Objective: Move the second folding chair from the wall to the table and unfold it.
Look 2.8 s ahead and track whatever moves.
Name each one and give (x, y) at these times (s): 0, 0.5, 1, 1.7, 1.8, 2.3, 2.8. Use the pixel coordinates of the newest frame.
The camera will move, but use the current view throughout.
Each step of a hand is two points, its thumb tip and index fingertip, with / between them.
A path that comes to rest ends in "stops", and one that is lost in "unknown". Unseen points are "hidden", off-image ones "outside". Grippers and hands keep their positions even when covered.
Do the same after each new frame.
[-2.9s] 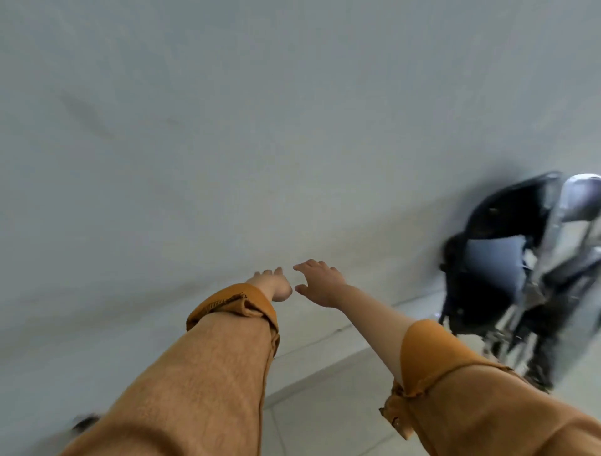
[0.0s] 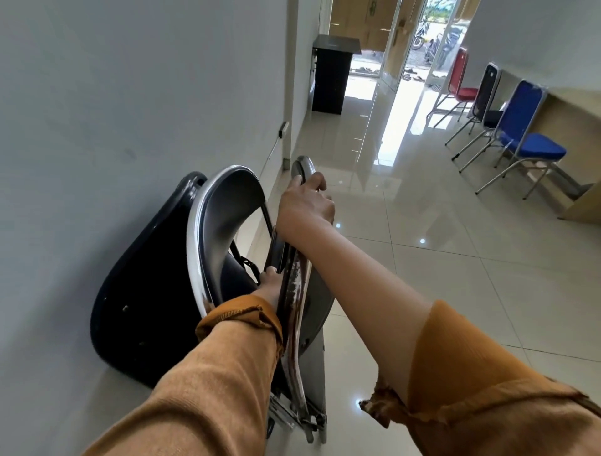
black folding chair with rusty frame: (302, 306) (304, 297) (321, 295) (354, 311) (354, 312) (381, 311) (433, 311)
right hand: (295, 228)/(308, 179) (304, 222)/(309, 176) (325, 218)/(326, 178) (370, 217)/(360, 175) (373, 221)/(365, 177) (380, 216)/(365, 170) (415, 214)/(391, 177)

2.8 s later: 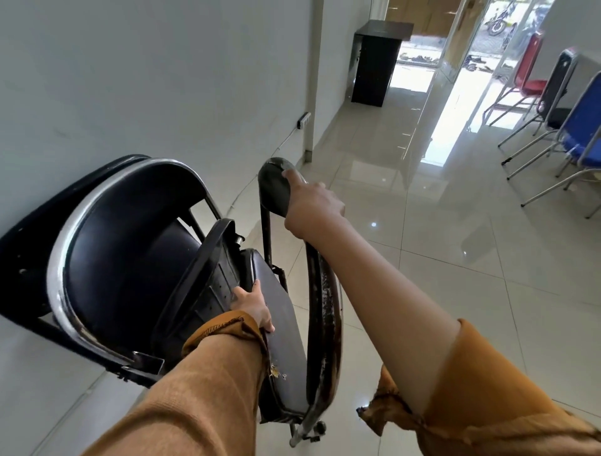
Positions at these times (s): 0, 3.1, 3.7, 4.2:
black folding chair with rusty frame: (289, 324) (466, 425) outside outside
left hand: (271, 329)/(253, 280) outside outside outside
right hand: (300, 216)/(287, 173) (438, 455)/outside outside outside

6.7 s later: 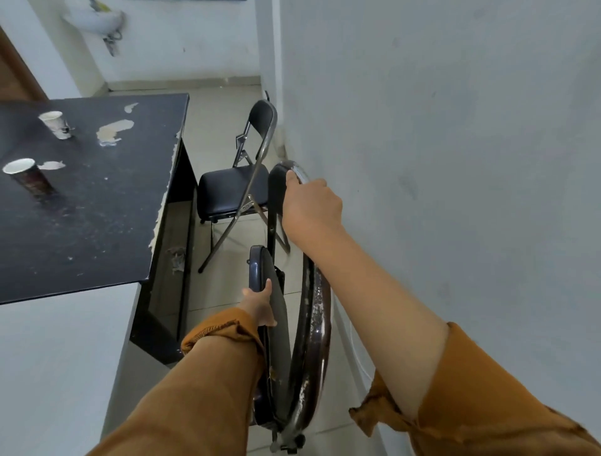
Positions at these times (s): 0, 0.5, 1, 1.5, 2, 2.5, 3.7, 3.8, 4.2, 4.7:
black folding chair with rusty frame: (291, 329) (276, 325) (268, 335) (281, 332) (279, 342) (269, 344) (255, 332) (257, 332) (244, 345) (239, 351)
left hand: (272, 318)/(264, 276) (268, 317)/(259, 274) (246, 326)/(238, 290) (237, 347)/(225, 304) (231, 352)/(222, 307) (224, 352)/(216, 308) (207, 359)/(180, 341) (202, 361)/(174, 344) (192, 371)/(169, 353) (206, 369)/(188, 349)
right hand: (296, 194)/(292, 177) (315, 194)/(305, 171) (328, 209)/(317, 171) (350, 240)/(350, 188) (355, 246)/(355, 200) (277, 270)/(281, 247) (219, 380)/(221, 351) (226, 381)/(231, 350) (250, 367)/(258, 342) (253, 362)/(260, 337)

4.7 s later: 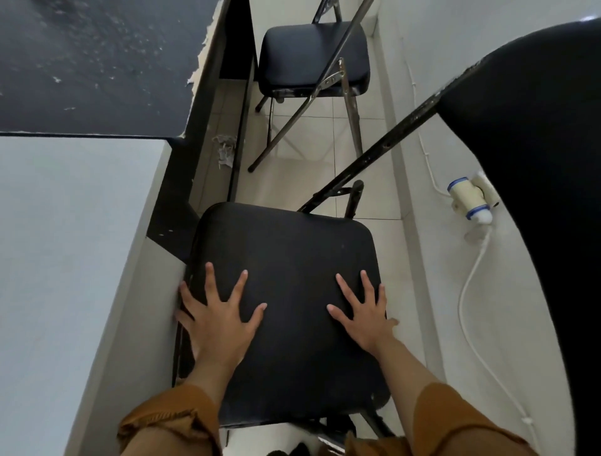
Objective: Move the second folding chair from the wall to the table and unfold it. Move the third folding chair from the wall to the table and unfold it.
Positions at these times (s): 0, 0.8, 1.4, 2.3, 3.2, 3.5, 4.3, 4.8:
black folding chair with rusty frame: (310, 287) (311, 294) (321, 296) (355, 288) (360, 257) (369, 263) (366, 268) (357, 239)
left hand: (263, 304)/(239, 269) (292, 294)/(278, 260) (297, 300)/(286, 269) (336, 303)/(324, 269) outside/(552, 235) outside outside outside
right hand: (327, 305)/(339, 272) (338, 282)/(359, 259) (356, 277)/(379, 253) (394, 262)/(420, 240) outside outside outside outside

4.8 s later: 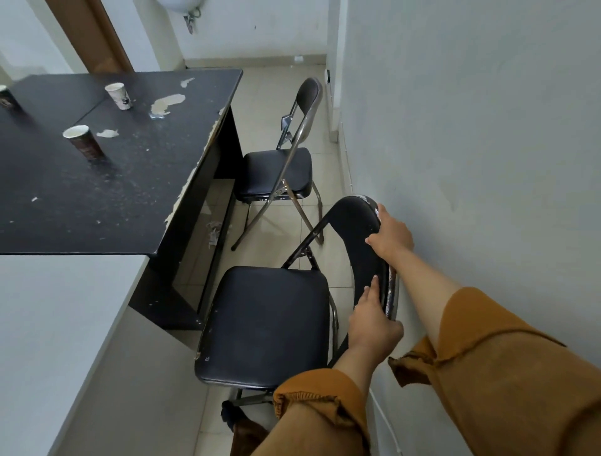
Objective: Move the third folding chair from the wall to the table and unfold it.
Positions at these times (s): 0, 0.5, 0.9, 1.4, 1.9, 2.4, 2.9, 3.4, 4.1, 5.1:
black folding chair with rusty frame: (291, 306) (286, 276) (286, 270) (287, 285) (288, 309) (287, 316) (297, 344) stops
left hand: (396, 327)/(376, 273) (371, 259)/(351, 222) (365, 226)/(350, 203) (366, 267)/(355, 233) (384, 324)/(363, 276) (388, 313)/(365, 281) (319, 308)/(324, 275) (250, 409)/(275, 343) unknown
right hand: (371, 235)/(379, 202) (349, 195)/(354, 169) (347, 180)/(352, 154) (354, 205)/(362, 174) (365, 238)/(375, 204) (360, 245)/(372, 208) (346, 265)/(357, 233) (338, 413)/(386, 382) unknown

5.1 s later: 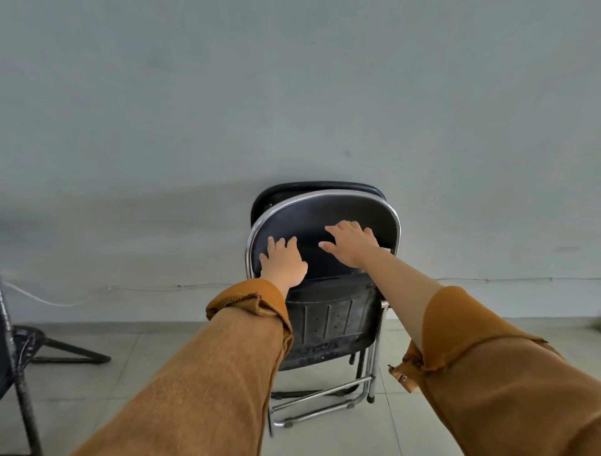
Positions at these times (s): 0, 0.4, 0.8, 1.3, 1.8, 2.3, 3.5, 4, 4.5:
black folding chair with chrome frame: (327, 296) (327, 296) (334, 284) (335, 290) (338, 294) (334, 319) (318, 350) outside outside
left hand: (301, 260)/(291, 234) (300, 198)/(292, 177) (312, 202)/(300, 189) (322, 237)/(297, 225) (339, 277)/(324, 279) (346, 295)/(316, 298) unknown
right hand: (321, 241)/(327, 223) (322, 199)/(324, 180) (319, 201)/(315, 184) (322, 211)/(315, 187) (321, 214)/(316, 186) (329, 224)/(324, 194) (306, 257)/(289, 253) outside unknown

